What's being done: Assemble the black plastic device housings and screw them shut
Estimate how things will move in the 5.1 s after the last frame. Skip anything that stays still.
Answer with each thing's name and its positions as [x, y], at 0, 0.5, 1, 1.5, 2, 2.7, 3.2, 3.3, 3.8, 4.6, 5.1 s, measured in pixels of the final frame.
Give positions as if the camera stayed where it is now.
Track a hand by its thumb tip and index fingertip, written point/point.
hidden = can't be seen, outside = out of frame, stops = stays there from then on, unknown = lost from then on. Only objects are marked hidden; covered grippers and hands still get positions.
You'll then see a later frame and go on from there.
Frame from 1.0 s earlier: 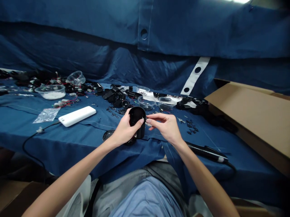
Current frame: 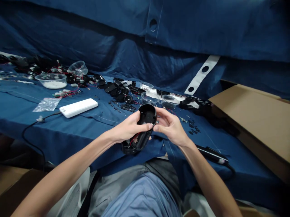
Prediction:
black housing shell with rounded head: [145, 125] [145, 119] [149, 129] [154, 129] [146, 123] [153, 125] [157, 129] [156, 127] [154, 126] [158, 124] [158, 124]
black housing shell with motor: [130, 146] [133, 143] [135, 155] [139, 156] [137, 144] [140, 143] [140, 143] [140, 143] [140, 143] [144, 142] [148, 156]
left hand: [157, 126]/[151, 118] [154, 118]/[149, 113] [157, 131]/[160, 112] [163, 131]/[162, 111] [148, 117]/[144, 122] [156, 133]/[154, 110] [158, 132]/[157, 114] [157, 130]/[156, 113] [156, 128]/[155, 110] [161, 128]/[160, 107] [160, 130]/[162, 109]
right hand: [152, 130]/[149, 109] [152, 120]/[148, 103] [158, 132]/[142, 127] [165, 128]/[151, 124] [147, 133]/[154, 135] [160, 133]/[158, 136] [160, 130]/[158, 132] [160, 127]/[157, 129] [159, 130]/[156, 130] [158, 132]/[160, 122] [159, 134]/[163, 126]

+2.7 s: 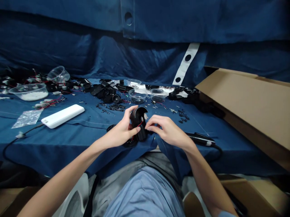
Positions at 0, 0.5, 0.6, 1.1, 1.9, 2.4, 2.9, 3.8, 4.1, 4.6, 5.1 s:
black housing shell with rounded head: [139, 122] [143, 125] [142, 124] [140, 123] [141, 120] [141, 121] [133, 117] [134, 114] [135, 116] [139, 118] [141, 120]
black housing shell with motor: [121, 137] [121, 137] [121, 137] [121, 137] [132, 140] [136, 153] [131, 149] [146, 138] [146, 141] [150, 145] [147, 145]
left hand: [143, 129]/[139, 107] [144, 127]/[143, 110] [143, 126]/[142, 110] [141, 125]/[140, 107] [144, 124]/[141, 103] [143, 126]/[142, 105] [143, 122]/[133, 100] [141, 122]/[130, 101] [143, 125]/[130, 101] [143, 127]/[135, 104] [141, 129]/[140, 108]
right hand: [147, 128]/[146, 131] [146, 125]/[145, 127] [145, 123]/[144, 125] [145, 125]/[142, 126] [142, 128]/[145, 118] [142, 130]/[147, 122] [141, 130]/[141, 125] [143, 123]/[143, 126] [143, 126]/[142, 129] [144, 125]/[145, 130] [143, 127]/[147, 131]

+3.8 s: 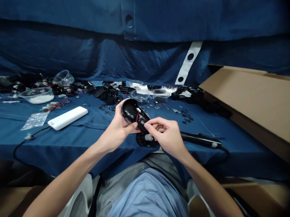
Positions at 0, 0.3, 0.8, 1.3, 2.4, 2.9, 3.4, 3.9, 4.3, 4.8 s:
black housing shell with rounded head: [135, 115] [137, 117] [140, 119] [142, 121] [143, 123] [144, 123] [146, 124] [133, 114] [126, 113] [130, 113]
black housing shell with motor: [148, 140] [148, 142] [152, 146] [149, 146] [149, 148] [149, 149] [148, 148] [142, 145] [143, 137] [142, 118]
left hand: [143, 123]/[131, 102] [145, 126]/[131, 102] [145, 128]/[137, 106] [143, 130]/[142, 109] [142, 132]/[144, 110] [141, 132]/[144, 111] [139, 132]/[147, 112] [137, 123]/[132, 100] [132, 117]/[127, 100] [133, 117]/[132, 106]
right hand: [145, 125]/[145, 127] [145, 127]/[145, 131] [146, 126]/[147, 131] [145, 129]/[150, 132] [146, 130]/[149, 133] [145, 131]/[148, 135] [143, 131]/[146, 133] [145, 126]/[144, 128] [138, 134]/[140, 137] [140, 128]/[145, 118]

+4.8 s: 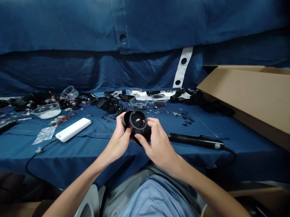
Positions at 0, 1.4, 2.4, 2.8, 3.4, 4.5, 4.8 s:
black housing shell with rounded head: [128, 121] [172, 174] [151, 187] [148, 170] [156, 181] [142, 180] [142, 183]
black housing shell with motor: [141, 125] [169, 182] [155, 192] [152, 174] [161, 185] [146, 182] [146, 185]
black corded electric screwdriver: [196, 140] [196, 146] [179, 104] [225, 120] [250, 138] [218, 149] [213, 150]
left hand: [131, 124]/[130, 114] [194, 165]/[185, 144] [158, 157]/[160, 164] [151, 141]/[153, 138] [156, 141]/[159, 149] [132, 148]/[138, 153] [135, 152]/[140, 156]
right hand: [138, 134]/[142, 125] [189, 148]/[183, 138] [172, 100]/[176, 101] [214, 111]/[220, 111] [234, 126]/[240, 124] [251, 126]/[242, 133] [220, 134]/[221, 139]

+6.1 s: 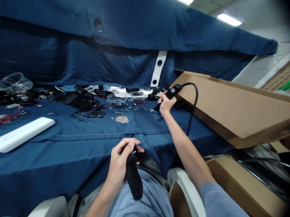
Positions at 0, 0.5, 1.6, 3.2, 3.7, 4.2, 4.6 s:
black housing shell with rounded head: [133, 174] [137, 172] [133, 178] [187, 208] [121, 148] [115, 137] [115, 141]
black housing shell with motor: [137, 175] [141, 174] [136, 179] [178, 210] [118, 151] [112, 141] [112, 145]
black corded electric screwdriver: [168, 96] [213, 124] [205, 149] [188, 105] [186, 110] [200, 122] [198, 130]
left hand: [135, 140]/[138, 143] [141, 135]/[146, 134] [124, 136]/[126, 157] outside/[172, 190] [136, 154]/[132, 137] [133, 137]/[127, 130] [134, 140]/[126, 132]
right hand: [163, 92]/[169, 94] [210, 117]/[213, 115] [196, 143]/[215, 145] [178, 101]/[183, 102] [172, 106]/[177, 108] [185, 118]/[192, 114] [183, 124]/[191, 119]

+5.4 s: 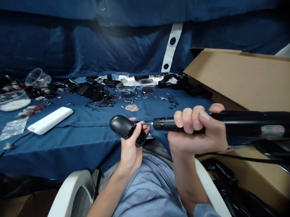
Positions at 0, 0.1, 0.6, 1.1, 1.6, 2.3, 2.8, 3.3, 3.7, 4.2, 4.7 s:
black housing shell with rounded head: [126, 128] [126, 129] [128, 126] [130, 128] [128, 127] [127, 132] [128, 134] [127, 133] [127, 133] [139, 142] [130, 132]
black housing shell with motor: [131, 134] [131, 133] [126, 129] [127, 132] [126, 131] [124, 136] [125, 138] [124, 137] [124, 137] [135, 147] [127, 135]
black corded electric screwdriver: [222, 124] [223, 129] [220, 129] [203, 129] [204, 137] [213, 141] [221, 146] [220, 145] [221, 144] [211, 142] [219, 141]
left hand: [143, 124]/[134, 120] [143, 125]/[133, 120] [149, 129]/[141, 119] [150, 134]/[143, 122] [149, 135]/[141, 122] [151, 138]/[145, 130] [154, 140]/[148, 132] [152, 139]/[145, 130] [152, 140]/[145, 131] [152, 147]/[150, 137] [149, 145]/[141, 128]
right hand: [199, 116]/[212, 114] [198, 120]/[212, 118] [189, 120]/[206, 118] [160, 125]/[175, 128] [166, 125]/[179, 129] unknown

